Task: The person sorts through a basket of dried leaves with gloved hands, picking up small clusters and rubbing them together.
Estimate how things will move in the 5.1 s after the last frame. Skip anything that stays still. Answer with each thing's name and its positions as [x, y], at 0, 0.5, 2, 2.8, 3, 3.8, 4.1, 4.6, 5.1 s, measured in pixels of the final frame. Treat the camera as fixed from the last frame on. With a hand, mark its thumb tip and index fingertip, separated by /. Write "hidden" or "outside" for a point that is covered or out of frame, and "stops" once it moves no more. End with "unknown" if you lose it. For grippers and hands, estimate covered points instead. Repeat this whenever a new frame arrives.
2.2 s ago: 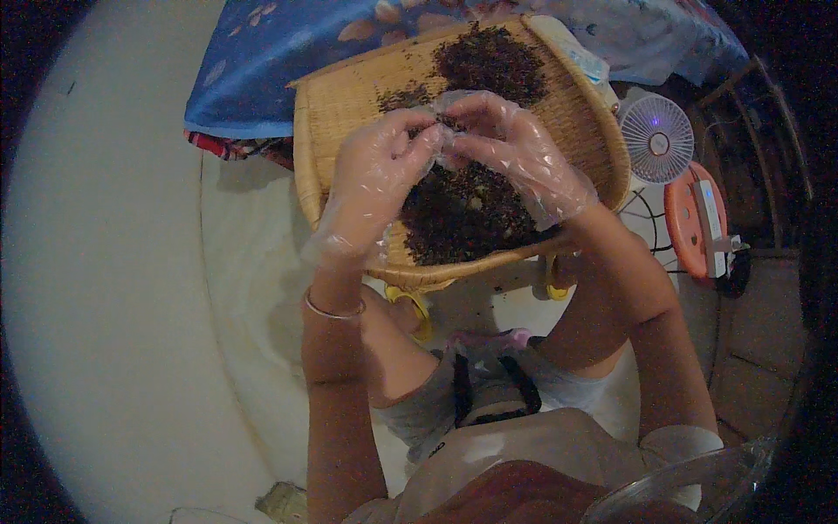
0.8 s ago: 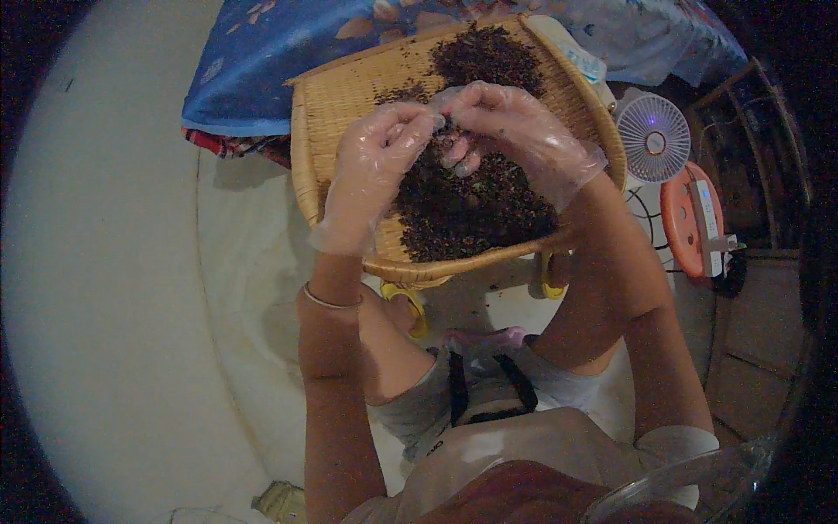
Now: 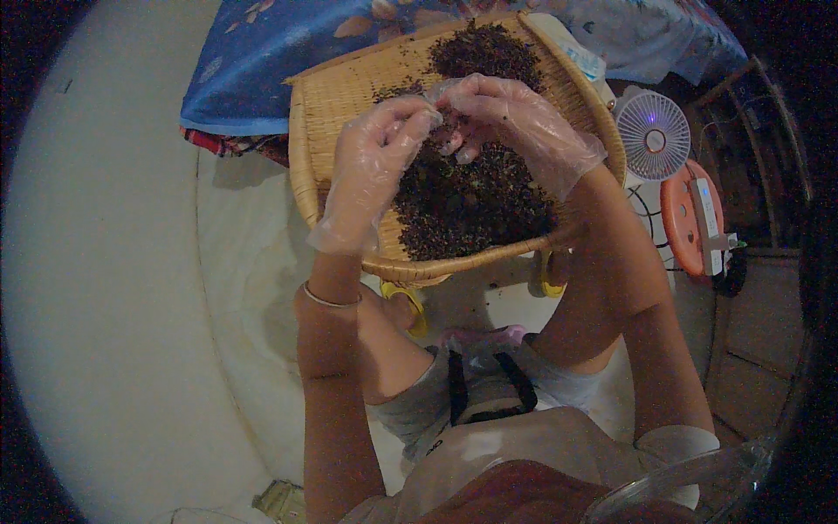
left hand: [428, 119]/[427, 113] [429, 120]/[427, 114] [424, 115]/[421, 110] [437, 129]/[436, 124] [440, 134]/[436, 127] [442, 133]/[435, 124] [444, 132]/[431, 123] [439, 131]/[424, 118] [439, 132]/[432, 118]
right hand: [455, 102]/[440, 108] [462, 109]/[444, 115] [455, 138]/[432, 114] [458, 99]/[451, 99] [452, 105]/[448, 103] [464, 92]/[470, 97] [458, 100]/[465, 100] stops

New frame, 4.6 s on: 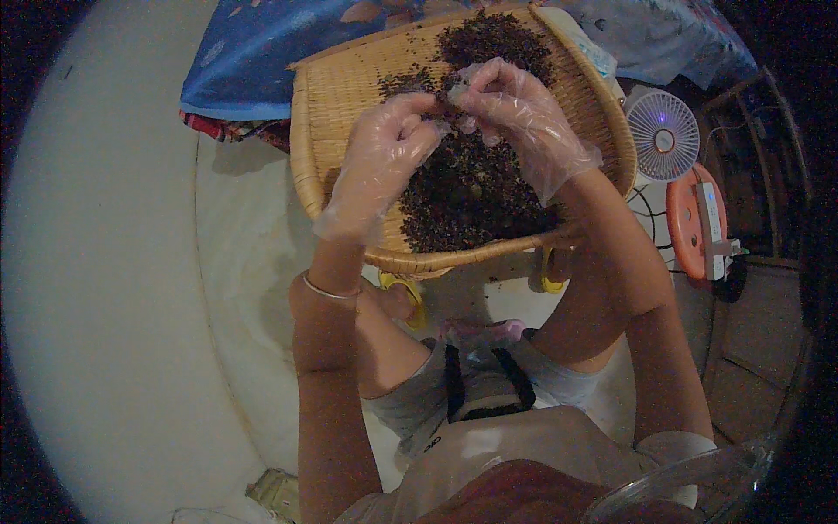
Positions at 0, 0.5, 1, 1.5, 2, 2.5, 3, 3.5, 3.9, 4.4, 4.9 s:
left hand: [444, 120]/[429, 106] [444, 121]/[437, 107] [437, 115]/[433, 104] [436, 117]/[434, 111] [434, 112]/[429, 108] [438, 122]/[430, 110] [435, 117]/[431, 105] [438, 122]/[431, 117] [441, 121]/[433, 116] [428, 114]/[429, 113] [427, 107]/[431, 106]
right hand: [463, 96]/[473, 97] [464, 92]/[474, 92] [463, 98]/[470, 98] [465, 97]/[464, 97] [465, 110]/[457, 87] [459, 112]/[457, 89] [461, 110]/[456, 85] [459, 113]/[452, 88] [458, 113]/[451, 90] [462, 113]/[452, 88] [466, 85]/[448, 99]

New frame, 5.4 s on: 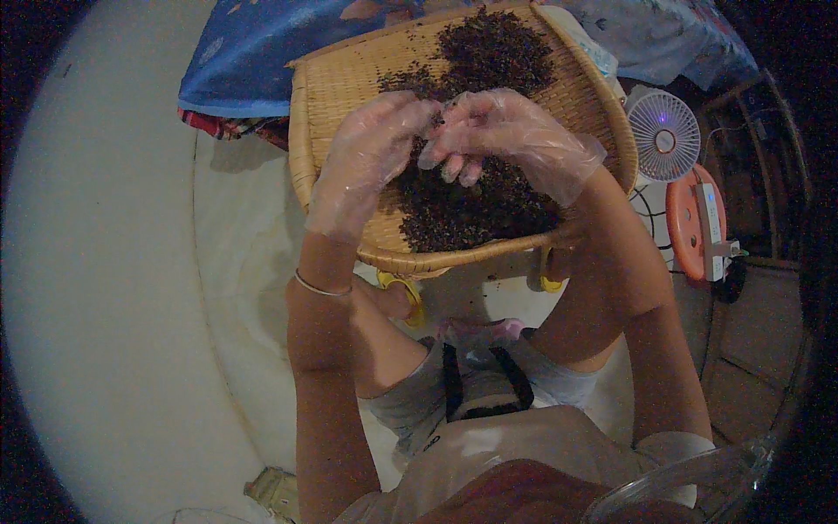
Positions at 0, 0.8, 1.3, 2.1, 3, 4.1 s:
left hand: [425, 109]/[433, 116] [433, 109]/[425, 103] [418, 99]/[420, 98] [423, 100]/[429, 101] [420, 96]/[428, 100] [417, 104]/[422, 102]
right hand: [450, 130]/[441, 141] [445, 122]/[440, 132] [444, 119]/[436, 124] [449, 116]/[438, 127] [451, 114]/[437, 121] [448, 111]/[442, 120]

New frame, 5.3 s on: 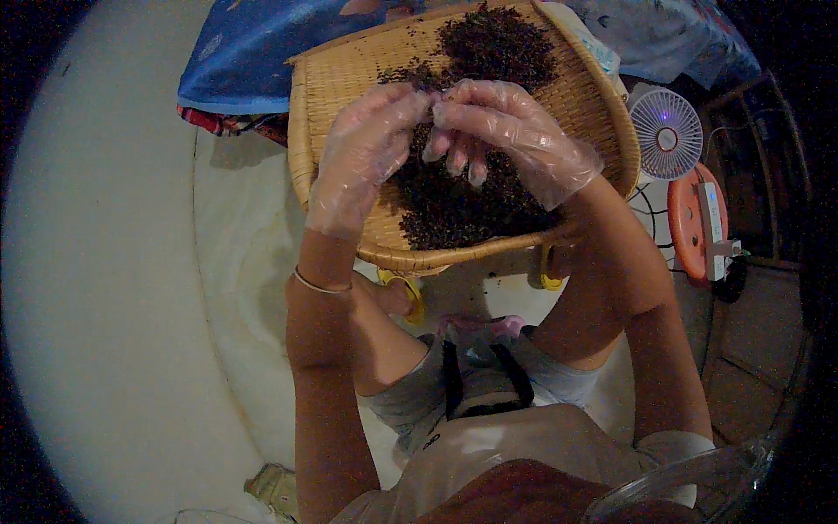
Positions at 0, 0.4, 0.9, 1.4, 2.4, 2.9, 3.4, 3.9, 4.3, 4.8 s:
left hand: [414, 98]/[424, 98] [418, 98]/[425, 97] [432, 108]/[423, 103] [425, 96]/[433, 102] [380, 85]/[438, 83] [381, 80]/[417, 64] [280, 94]/[407, 21] [316, 104]/[420, 26] [472, 129]/[439, 16] [291, 66]/outside
right hand: [448, 112]/[436, 130] [456, 114]/[443, 128] [463, 102]/[446, 62] [476, 91]/[459, 91] [449, 139]/[430, 113] [469, 102]/[458, 112] [480, 100]/[476, 68] [454, 143]/[448, 125] [465, 96]/[456, 81] [437, 138]/[437, 119]

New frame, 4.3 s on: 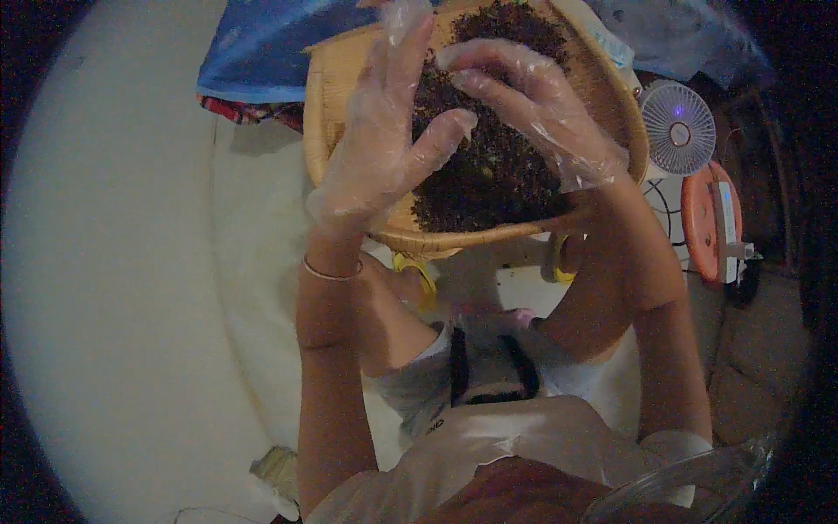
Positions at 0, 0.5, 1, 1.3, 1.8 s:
left hand: [461, 112]/[430, 5] [291, 57]/outside [410, 46]/outside [271, 43]/outside [193, 84]/outside
right hand: [462, 82]/[455, 68] [435, 123]/[438, 105] [464, 74]/[461, 75] [497, 72]/[472, 77] [502, 95]/[479, 105]

